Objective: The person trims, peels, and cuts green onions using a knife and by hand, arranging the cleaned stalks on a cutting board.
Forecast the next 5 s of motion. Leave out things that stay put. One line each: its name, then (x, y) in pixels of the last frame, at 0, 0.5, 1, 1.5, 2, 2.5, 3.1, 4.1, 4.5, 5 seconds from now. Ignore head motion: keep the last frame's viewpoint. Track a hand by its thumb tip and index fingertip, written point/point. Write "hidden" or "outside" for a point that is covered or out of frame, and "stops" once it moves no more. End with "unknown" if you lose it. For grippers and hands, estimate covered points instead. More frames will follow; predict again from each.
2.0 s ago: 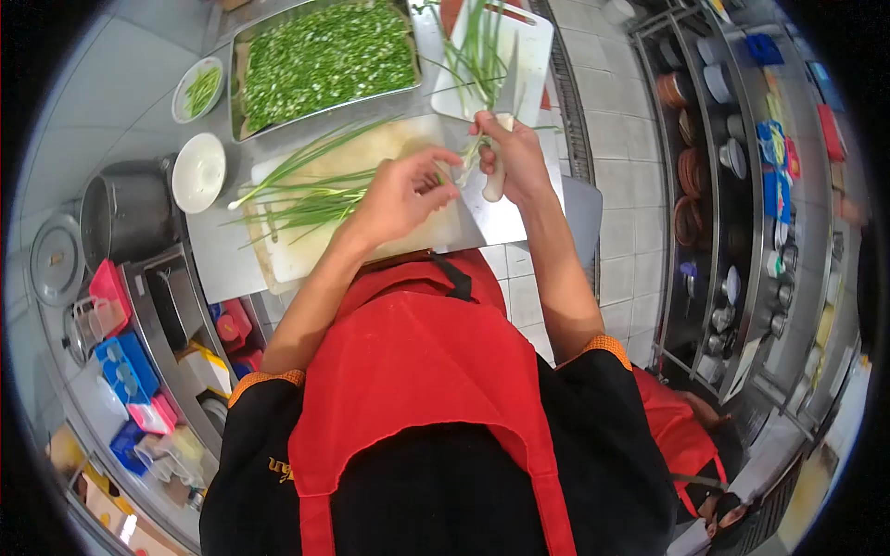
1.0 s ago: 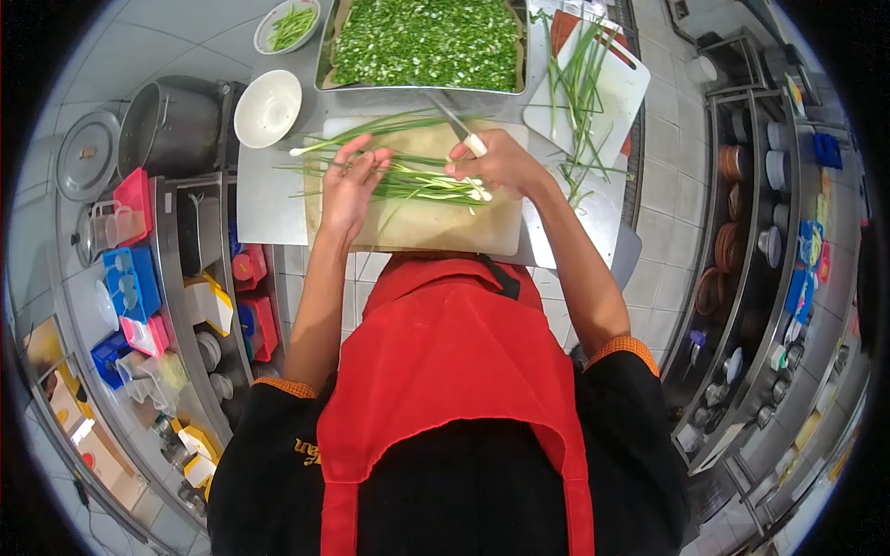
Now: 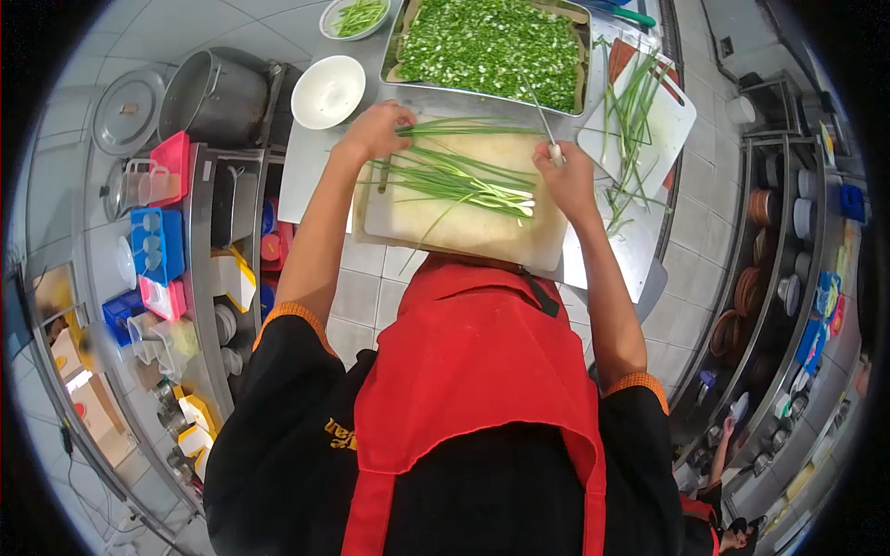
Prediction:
white-handled knife: (549, 136) (573, 149) (576, 144) (527, 128) (534, 118) (534, 123) (554, 121) (603, 135) (658, 162) (644, 168)
whole green onion: (434, 128) (412, 108) (396, 63) (421, 64) (446, 78) (462, 83) (471, 91) (410, 104) (350, 89) (544, 122)
left hand: (406, 138)/(408, 122) (374, 130)/(376, 120) (394, 72)/(406, 68) (439, 115)/(448, 111) (429, 119)/(424, 91) (459, 120)/(430, 81) (486, 143)/(494, 134) (433, 111)/(419, 109) (366, 88)/(365, 80) (578, 135)/(580, 146)
right hand: (537, 156)/(541, 151) (555, 171)/(558, 167) (548, 161)/(543, 156) (492, 151)/(487, 149) (495, 151)/(480, 147) (498, 151)/(491, 151) (510, 149)/(503, 152) (556, 138)/(554, 137) (626, 157)/(620, 153) (596, 167)/(602, 159)

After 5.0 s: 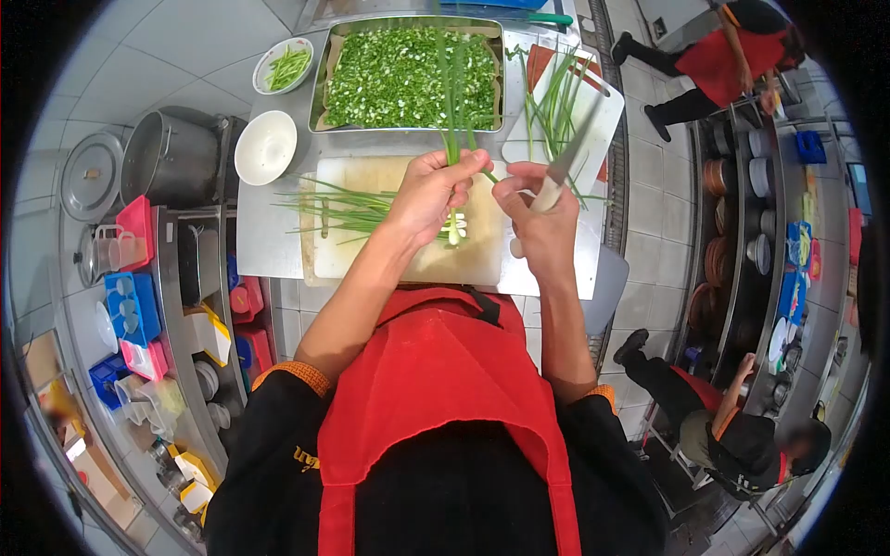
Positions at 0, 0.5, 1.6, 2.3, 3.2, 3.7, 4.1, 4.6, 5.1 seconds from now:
white-handled knife: (560, 168) (570, 208) (462, 164) (493, 192) stops
whole green onion: (452, 146) (413, 139) (300, 183) (310, 145) (275, 99) (289, 223) (398, 221) (413, 211) (413, 225)
thin green onion leaf: (481, 164) (452, 165) (410, 196) (410, 196) (410, 196) hidden hidden hidden hidden
left hand: (481, 153)/(486, 162) (439, 150)/(449, 151) (290, 184)/(305, 159) (310, 153)/(328, 147) (274, 111)/(293, 89) (310, 187)/(353, 184) (440, 156)/(472, 137) (463, 160)/(468, 125) (478, 167)/(479, 141)
right hand: (502, 180)/(508, 170) (544, 212)/(551, 209) (457, 181)/(457, 179) (435, 217)/(438, 250) (507, 191)/(495, 188) (437, 162)/(444, 141) (496, 134)/(494, 121) (494, 132)/(503, 115) (505, 141)/(507, 142)

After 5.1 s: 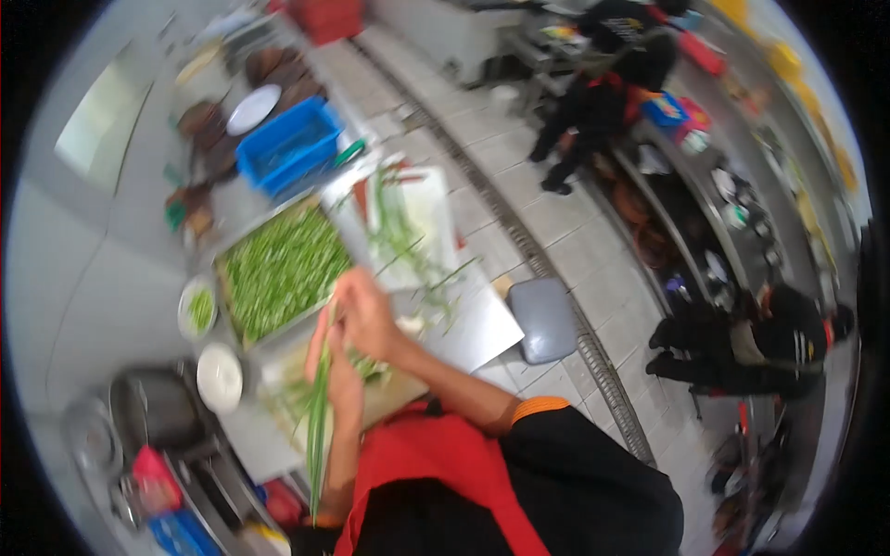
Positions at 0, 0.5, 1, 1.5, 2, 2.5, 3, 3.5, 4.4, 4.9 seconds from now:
whole green onion: (321, 389) (311, 375) (285, 365) (260, 331) (277, 314) (285, 316) (283, 319) (289, 311) (283, 329) (282, 437)
left hand: (333, 329)/(327, 309) (321, 335)/(322, 311) (322, 331)/(332, 312) (281, 346)/(280, 323) (298, 341)/(299, 331) (290, 339)/(293, 323) (304, 342)/(302, 335) (308, 338)/(309, 327) (292, 340)/(298, 328) (299, 438)/(296, 444)
right hand: (341, 298)/(342, 298) (406, 260)/(408, 262) (400, 292)/(396, 271) (346, 337)/(344, 328) (328, 352)/(324, 342) (324, 340)/(318, 346) (320, 342)/(316, 335) (321, 335)/(319, 333) (321, 323)/(317, 323) (408, 348)/(412, 347)

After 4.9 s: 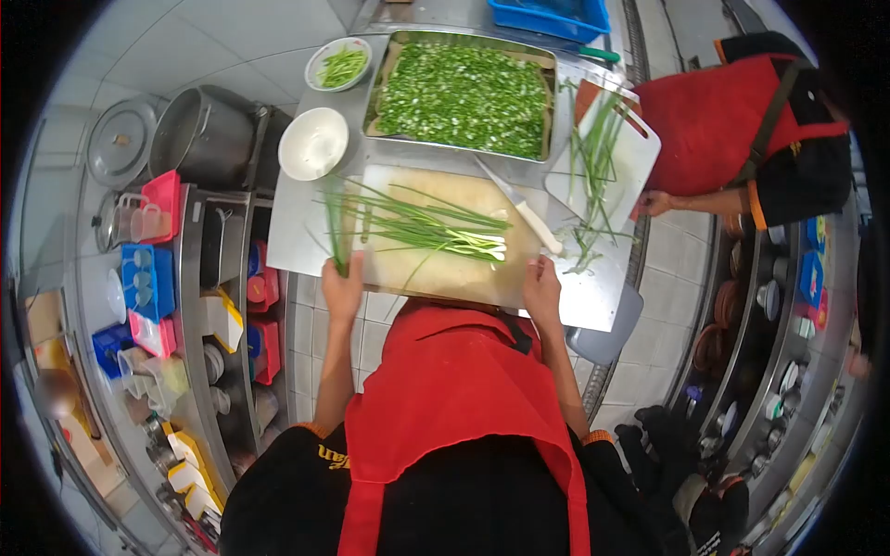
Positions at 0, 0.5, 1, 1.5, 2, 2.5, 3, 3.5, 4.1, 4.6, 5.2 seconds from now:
white-handled knife: (517, 203) (517, 203) (543, 196) (543, 147) (585, 150) (528, 157) (398, 74) (449, 130) (492, 219) (478, 207) (491, 208)
large stained white cutting board: (448, 234) (453, 239) (458, 239) (427, 220) (435, 209) (411, 237) (357, 185) (372, 220) (428, 253) (433, 248) (433, 248)
whole green onion: (338, 243) (353, 236) (297, 230) (211, 243) (222, 224) (256, 243) (180, 232) (218, 243) (336, 248) (297, 227) (386, 178)
thin green onion leaf: (452, 207) (452, 207) (450, 209) (412, 166) (426, 144) (434, 184) (329, 117) (369, 161) (433, 224) (427, 215) hidden
left hand: (356, 255)/(345, 258) (358, 253)/(356, 263) (310, 258)/(323, 249) (227, 265)/(250, 252) (235, 254)/(258, 236) (274, 257)/(293, 240) (194, 243)/(214, 222) (234, 254)/(257, 242) (338, 264)/(339, 266) (312, 249)/(307, 241) (383, 188)/(414, 169)
right hand: (534, 259)/(532, 259) (549, 252)/(545, 257) (575, 267)/(567, 266) (584, 253)/(570, 244) (593, 221)/(581, 210) (572, 188)/(596, 165) (476, 82)/(501, 71) (507, 145)/(524, 133) (530, 237)/(541, 230) (493, 230)/(484, 219) (562, 234)/(562, 222)

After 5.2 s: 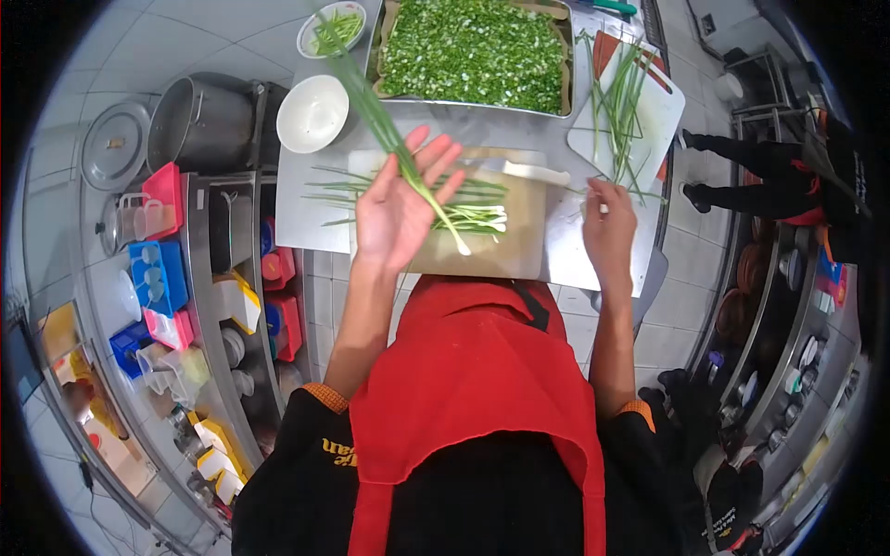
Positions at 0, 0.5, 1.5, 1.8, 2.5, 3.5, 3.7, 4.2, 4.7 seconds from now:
whole green onion: (392, 142) (452, 129) (469, 106) (446, 108) (386, 108) (440, 88) (445, 90) (433, 94) (433, 95)
long green onion leaf: hidden (474, 85) (509, 96) (614, 77) (701, 121) (484, 80) (484, 70) (484, 82) (490, 87)
left hand: (389, 153)/(423, 130) (446, 125)/(480, 100) (506, 131)/(506, 120) (480, 117)/(484, 110) (406, 106)/(409, 106) (480, 73)/(493, 80) (479, 68)/(496, 77) (464, 72)/(481, 73) (485, 84)/(500, 87)
right hand: (590, 195)/(590, 182) (497, 178)/(491, 168) (530, 151)/(519, 146) (566, 142)/(559, 131) (628, 158)/(627, 155) (605, 191)/(603, 177) (611, 188)/(614, 172) (536, 176)/(535, 199) (524, 171)/(523, 197)

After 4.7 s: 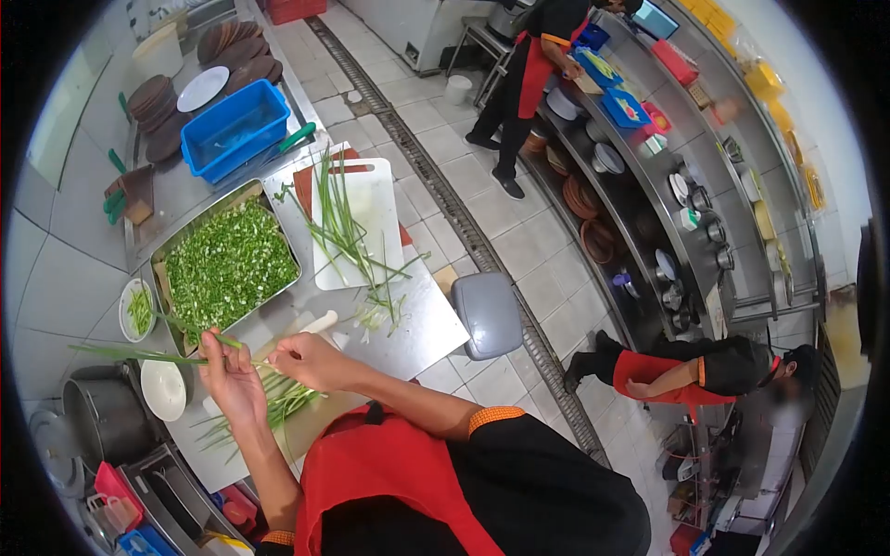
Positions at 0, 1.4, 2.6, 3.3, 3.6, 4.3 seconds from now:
whole green onion: (188, 360) (191, 416) (203, 398) (213, 394) (223, 391) (251, 356)
long green onion leaf: (206, 334) (192, 381) hidden hidden hidden hidden
left hand: (201, 335)/(212, 326) (224, 390)/(226, 384) (214, 397)/(204, 383) (204, 387)/(203, 367) (191, 388)/(189, 372) (256, 364)/(252, 353)
right hand: (272, 357)/(289, 370) (243, 398)/(234, 386) (285, 337)/(283, 327) (266, 343)/(267, 344) (281, 357)/(280, 355) (282, 321)/(280, 312)

